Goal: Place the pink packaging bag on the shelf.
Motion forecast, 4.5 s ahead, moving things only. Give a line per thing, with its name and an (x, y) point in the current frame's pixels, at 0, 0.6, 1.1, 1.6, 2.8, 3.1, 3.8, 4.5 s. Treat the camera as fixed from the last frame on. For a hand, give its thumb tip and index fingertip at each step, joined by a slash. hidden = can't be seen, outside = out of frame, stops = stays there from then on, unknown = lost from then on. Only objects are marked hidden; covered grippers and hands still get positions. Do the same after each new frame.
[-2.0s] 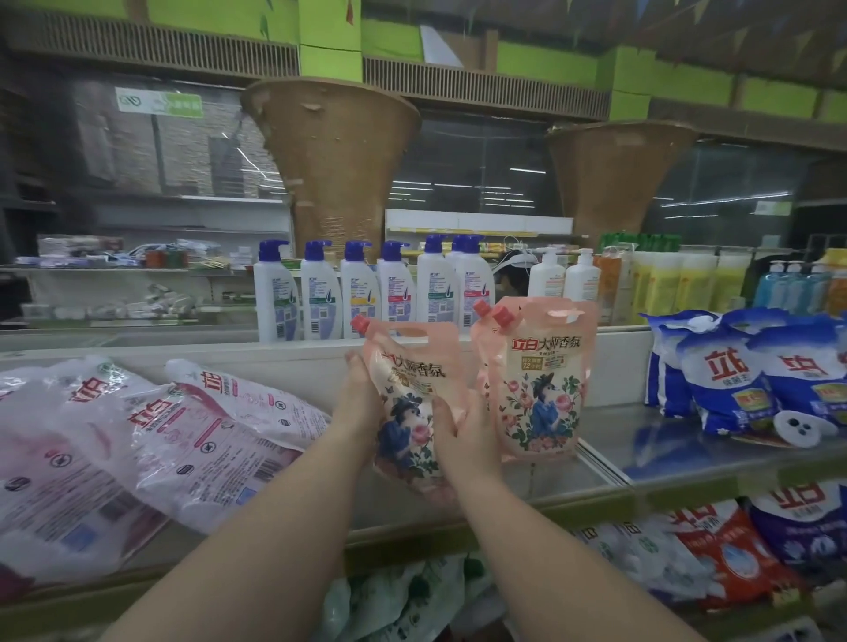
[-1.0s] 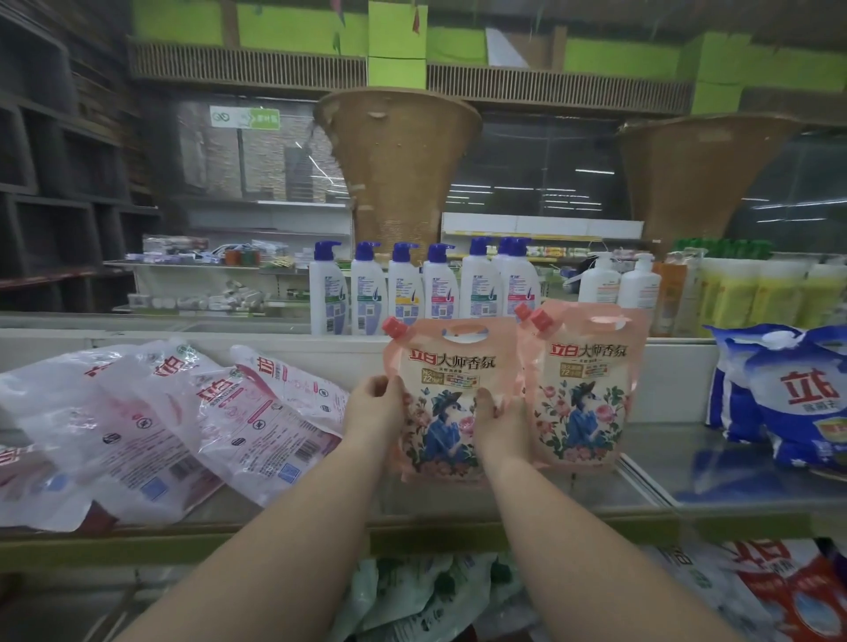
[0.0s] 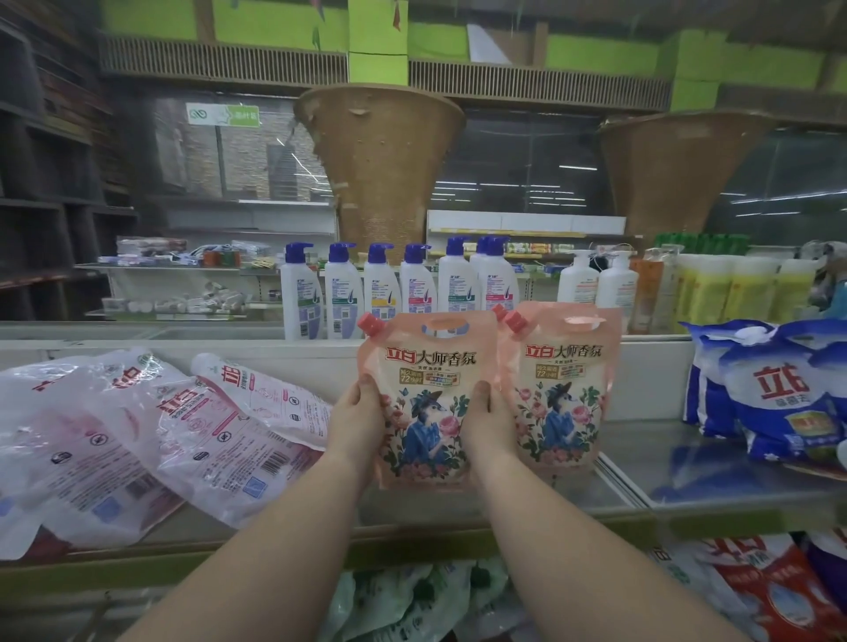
peach floral detergent pouch: (427, 400) (456, 410) (487, 410) (530, 407) (567, 413) (568, 423) (577, 423) (584, 415)
left hand: (365, 375)/(392, 389) (391, 387)/(421, 396) (419, 384)/(450, 391) (472, 383)/(499, 389) (524, 387)/(549, 395) (532, 395)/(552, 418) (537, 397)/(566, 422) (549, 423)/(540, 430)
right hand: (488, 381)/(478, 383) (522, 390)/(504, 391) (559, 390)/(531, 397) (599, 383)/(567, 393) (642, 391)/(606, 399) (644, 396)/(596, 413) (658, 398)/(608, 417) (672, 416)/(651, 441)

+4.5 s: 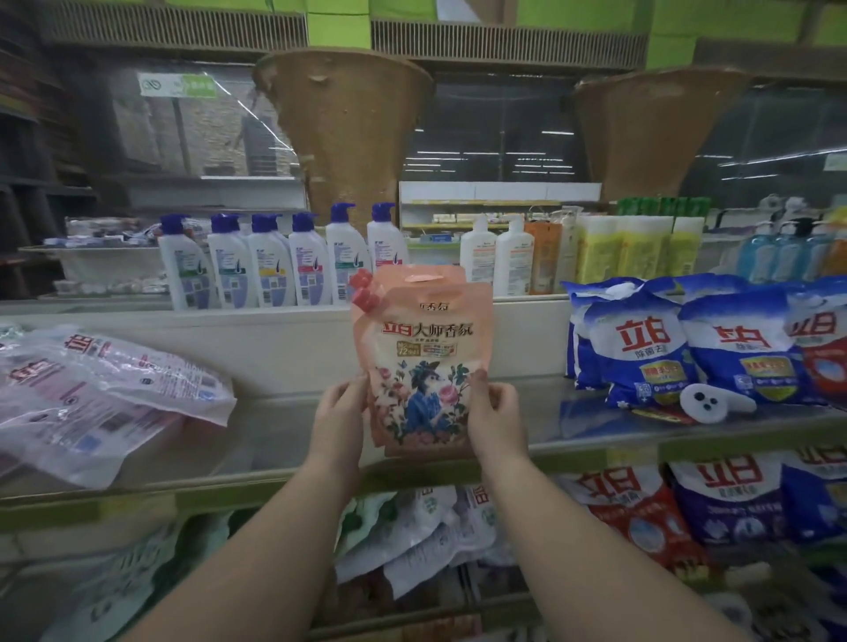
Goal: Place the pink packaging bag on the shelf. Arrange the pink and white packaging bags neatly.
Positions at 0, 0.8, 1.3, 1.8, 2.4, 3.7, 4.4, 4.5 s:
pink and white detergent pouch: (132, 373) (132, 373) (132, 373) (132, 373) (130, 374) (144, 355) (218, 350) (219, 351)
left hand: (366, 377)/(371, 385) (218, 405)/(233, 405) (109, 427)/(135, 424) (36, 413)/(61, 413) (46, 369)/(61, 368) (87, 372)/(101, 338) (157, 324)/(168, 317) (161, 325)/(165, 323)
right hand: (481, 367)/(475, 392) (340, 406)/(369, 412) (243, 420)/(285, 421) (167, 407)/(216, 406) (127, 380)/(176, 372) (129, 354)/(135, 350) (203, 338)/(210, 346) (207, 339)/(212, 348)

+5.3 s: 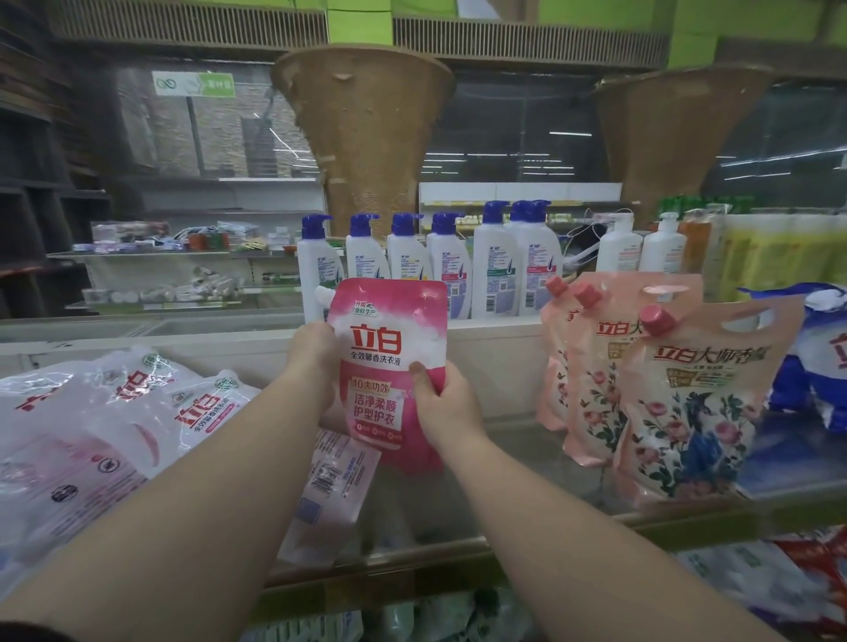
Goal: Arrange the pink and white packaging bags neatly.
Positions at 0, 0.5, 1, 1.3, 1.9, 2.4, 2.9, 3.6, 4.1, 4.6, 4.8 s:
pink and white detergent pouch: (388, 371) (390, 368) (394, 364) (408, 362) (442, 359) (458, 358) (456, 358) (454, 358) (458, 357) stops
left hand: (328, 341)/(340, 339) (320, 343)/(331, 335) (327, 347)/(352, 340) (342, 344)/(366, 338) (380, 336)/(403, 335) (398, 336)/(421, 332) (397, 331)/(420, 332) (390, 369)/(395, 340) (403, 397)/(402, 367) (344, 437)/(343, 408) (308, 461)/(302, 436)
right hand: (416, 359)/(414, 370) (433, 349)/(438, 370) (438, 343)/(440, 358) (452, 339)/(456, 354) (492, 326)/(490, 343) (510, 315)/(510, 341) (508, 319)/(508, 341) (502, 337)/(511, 346) (517, 363)/(528, 358) (457, 400)/(468, 385) (423, 417)/(440, 399)

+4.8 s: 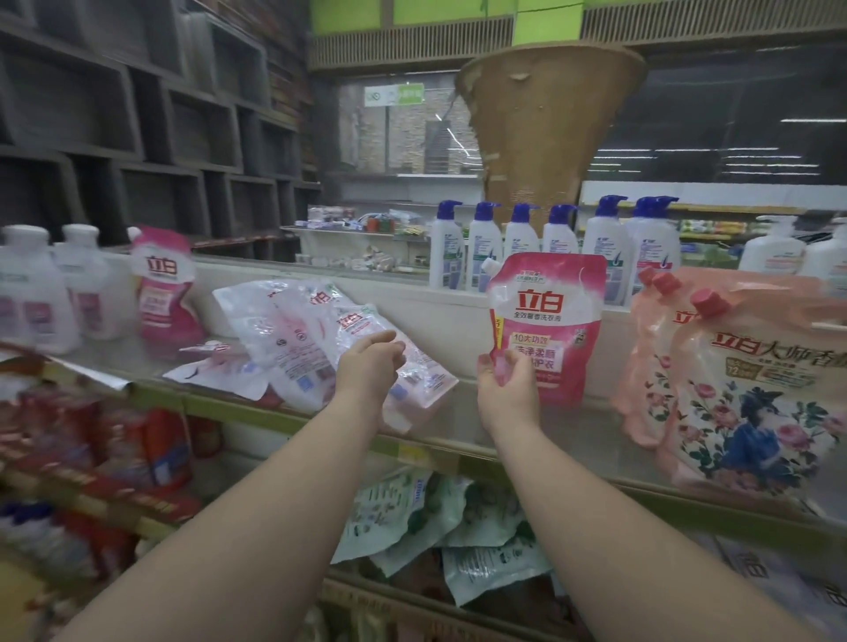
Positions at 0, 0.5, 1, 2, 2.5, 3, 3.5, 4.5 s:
pink and white detergent pouch: (393, 364) (393, 364) (374, 361) (394, 345) (410, 331) (449, 328) (462, 332) (469, 334)
left hand: (400, 353)/(400, 338) (340, 356)/(342, 341) (324, 351)/(309, 337) (340, 338)/(339, 337) (373, 315)/(369, 321) (430, 313)/(426, 322) (421, 297)/(432, 321) (448, 285)/(492, 312)
right hand: (484, 349)/(506, 346) (422, 347)/(449, 341) (415, 338)/(439, 334) (352, 358)/(399, 338) (368, 351)/(411, 331) (403, 354)/(450, 336) (423, 374)/(465, 343) (425, 370)/(470, 340)

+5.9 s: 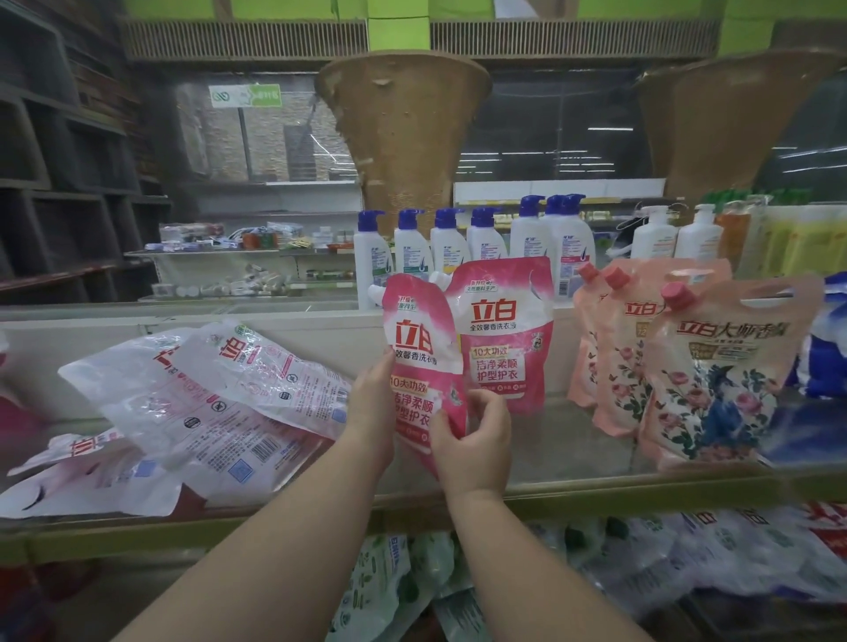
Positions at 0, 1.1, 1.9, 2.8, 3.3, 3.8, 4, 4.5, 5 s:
pink and white detergent pouch: (426, 371) (438, 372) (443, 369) (501, 359) stops
left hand: (389, 343)/(409, 359) (375, 367)/(392, 373) (367, 354)/(383, 359) (434, 345)/(448, 348) (445, 343)/(459, 347) stops
right hand: (439, 404)/(465, 395) (489, 379)/(487, 378) (514, 364)/(495, 381) (577, 354)/(555, 372) (587, 351)/(565, 373) (580, 352)/(561, 370) (580, 353)/(559, 369) stops

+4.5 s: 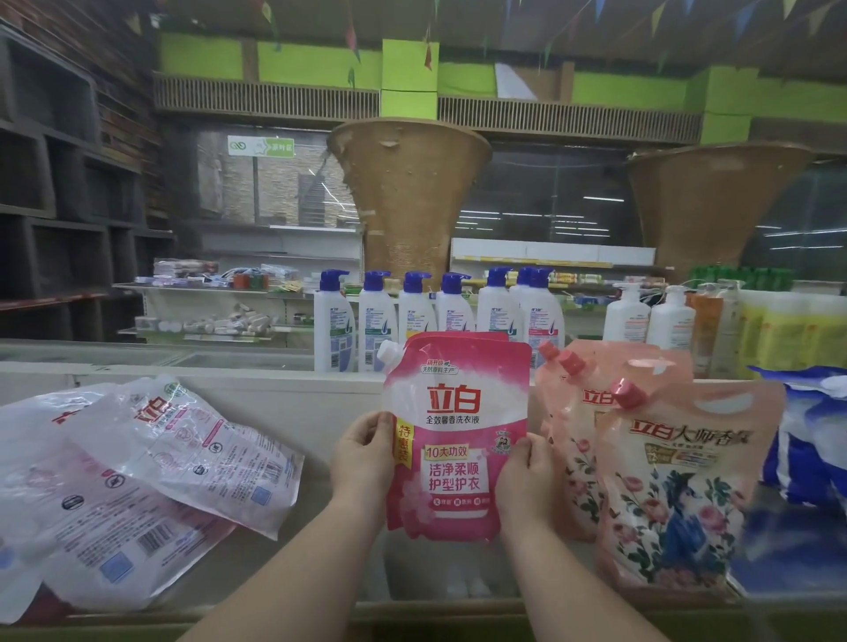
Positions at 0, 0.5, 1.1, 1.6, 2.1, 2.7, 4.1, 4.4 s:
left hand: (386, 413)/(400, 419) (386, 415)/(401, 421) (386, 424)/(401, 429) (349, 429)/(353, 431) (254, 450)/(264, 456) (137, 458)/(148, 469) (98, 403)/(109, 415) (97, 410)/(102, 434)
right hand: (528, 438)/(506, 453) (528, 439)/(506, 454) (524, 442)/(504, 459) (511, 452)/(531, 438) (420, 488)/(451, 470) (299, 497)/(342, 471) (122, 478)/(161, 431) (145, 464)/(130, 458)

